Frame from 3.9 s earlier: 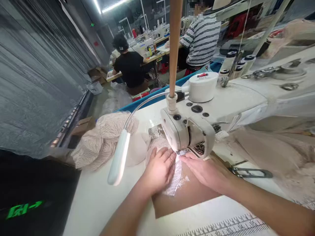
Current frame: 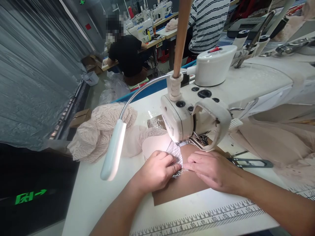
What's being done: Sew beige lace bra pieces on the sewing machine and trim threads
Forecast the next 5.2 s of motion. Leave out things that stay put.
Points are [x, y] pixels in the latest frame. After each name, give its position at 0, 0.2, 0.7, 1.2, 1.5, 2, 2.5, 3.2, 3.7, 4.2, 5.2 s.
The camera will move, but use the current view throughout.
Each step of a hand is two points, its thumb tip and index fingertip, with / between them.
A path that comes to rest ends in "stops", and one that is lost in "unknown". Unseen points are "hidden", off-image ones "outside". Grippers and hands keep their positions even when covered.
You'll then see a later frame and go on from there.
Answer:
beige lace bra cup: [162, 147] [162, 147] [161, 144] [158, 140] [156, 138] [154, 135] [179, 167] [175, 162] [166, 154] [155, 145] [173, 174]
left hand: [176, 171]/[182, 166] [176, 171]/[182, 166] [176, 160]/[181, 151] [173, 160]/[180, 150] [172, 156]/[179, 150] [171, 153]/[174, 144] [181, 167]/[183, 159] [179, 162]/[182, 150] [174, 159]/[180, 150] [171, 157]/[178, 152] [178, 198]/[189, 201]
right hand: [195, 168]/[185, 170] [196, 167]/[185, 169] [200, 171]/[189, 172] [198, 158]/[184, 157] [196, 153]/[182, 150] [196, 154]/[180, 150] [199, 151]/[185, 150] [194, 156]/[184, 156] [195, 159]/[185, 160] [193, 155]/[182, 154] unknown

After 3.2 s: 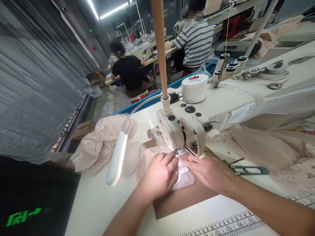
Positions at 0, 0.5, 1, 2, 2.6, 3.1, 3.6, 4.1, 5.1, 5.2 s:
beige lace bra cup: [175, 172] [165, 164] [155, 155] [172, 184] [184, 204] [184, 210] [187, 216] [187, 220] [195, 224] [197, 227]
black thread snips: [248, 170] [248, 170] [248, 170] hidden [225, 158] [209, 166] [187, 176] [187, 179] [186, 175] [188, 176]
left hand: [178, 172]/[181, 159] [173, 168]/[179, 159] [170, 166]/[177, 161] [178, 208]/[189, 211] [173, 177]/[167, 159] [176, 181]/[173, 181] [179, 187]/[181, 186] [179, 190]/[174, 196] [171, 187]/[173, 166] [169, 187]/[169, 167]

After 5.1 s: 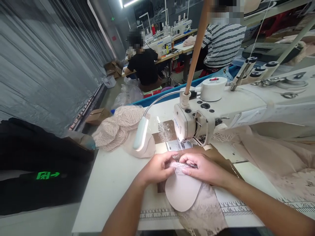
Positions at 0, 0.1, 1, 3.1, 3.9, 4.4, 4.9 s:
beige lace bra cup: [192, 197] [193, 198] [194, 200] [202, 195] [198, 198] stops
beige lace bra cup: [141, 145] [141, 145] [141, 145] [149, 183] [147, 192] [149, 189] [155, 189]
black thread snips: [190, 165] [191, 166] [193, 168] [227, 197] [176, 163] [180, 160] [178, 163]
left hand: [175, 169]/[179, 154] [174, 168]/[176, 154] [182, 170]/[184, 171] [152, 158]/[161, 153] [167, 167]/[166, 160] [168, 164]/[170, 169] [171, 168]/[164, 171]
right hand: [182, 168]/[185, 167] [182, 167]/[188, 173] [188, 169]/[185, 169] [231, 198]/[227, 205] [167, 163]/[170, 170] [174, 161]/[168, 157] [172, 164]/[166, 163]

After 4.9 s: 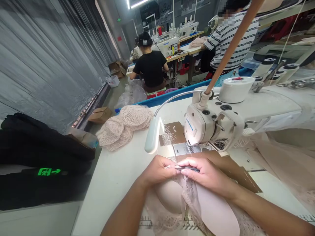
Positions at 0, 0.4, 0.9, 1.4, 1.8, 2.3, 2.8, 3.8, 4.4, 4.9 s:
beige lace bra cup: [213, 210] [213, 210] [213, 210] [213, 210] [213, 210] [213, 210] [213, 210] [213, 215] [133, 130] [136, 116]
beige lace bra cup: [169, 198] [169, 198] [174, 197] [166, 190] [168, 193] [168, 193] [170, 195] [167, 207] [107, 142] [116, 133]
black thread snips: [190, 168] [192, 167] [192, 168] [186, 166] [189, 166] [189, 167] [190, 167] [204, 205] [126, 150] [137, 127]
left hand: [182, 173]/[173, 177] [182, 171]/[180, 176] [173, 182]/[174, 173] [170, 168]/[168, 167] [179, 171]/[176, 169] [179, 168]/[179, 167] [182, 170]/[179, 174] [165, 190]/[167, 186] [88, 152]/[89, 155] [121, 132]/[115, 123]
right hand: [182, 170]/[175, 167] [184, 165]/[181, 168] [180, 167]/[180, 171] [178, 164]/[181, 169] [180, 166]/[176, 166] [183, 167]/[176, 163] [182, 167]/[180, 170] [203, 192]/[199, 188] [137, 138]/[134, 140] [143, 125]/[137, 120]

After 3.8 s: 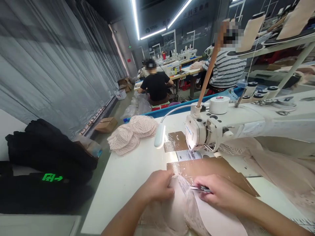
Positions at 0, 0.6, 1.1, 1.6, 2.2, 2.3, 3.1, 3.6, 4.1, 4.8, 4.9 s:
beige lace bra cup: [214, 215] [142, 135] [143, 125] stops
beige lace bra cup: [171, 208] [121, 144] [125, 139] [123, 136] stops
black thread snips: [201, 189] [152, 141] [151, 133] [242, 169] outside outside [280, 203] [219, 202] [216, 190] [261, 186] [261, 186]
beige mesh-lined bra cup: hidden hidden hidden hidden [285, 168] [264, 200] [174, 196] [190, 195] [185, 206] [180, 196] [152, 178]
left hand: [169, 190]/[171, 187] [107, 149]/[107, 152] [131, 137]/[126, 130] unknown
right hand: [205, 193]/[201, 190] [147, 140]/[144, 142] [150, 132]/[145, 127] [238, 169]/[230, 164] outside/[314, 210] outside [298, 210]/[264, 198] [222, 205]/[206, 205] [217, 196]/[207, 189] [254, 233]/[233, 219] unknown

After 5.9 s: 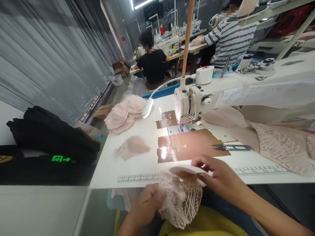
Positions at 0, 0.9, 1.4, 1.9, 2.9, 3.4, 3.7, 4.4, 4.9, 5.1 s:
beige padded lace bra cup: [182, 195] [189, 167] [186, 165] [186, 165] [174, 153] [175, 171] [181, 169] [184, 172] [190, 171] [187, 171]
left hand: [166, 188]/[176, 194] [179, 181]/[179, 180] [182, 174]/[189, 177] [173, 153]/[165, 164] [179, 164]/[183, 164] [174, 169]/[173, 157] [175, 170]/[175, 163] [177, 159]/[176, 165] [184, 161]/[181, 165] [180, 155]/[176, 161]
right hand: [193, 171]/[198, 174] [193, 157]/[187, 144] [191, 162]/[188, 167] [196, 167]/[198, 171] [185, 147]/[188, 153] [176, 165]/[181, 173] [177, 158]/[184, 166] [180, 159]/[180, 159] [183, 157]/[189, 163] [183, 153]/[187, 159]

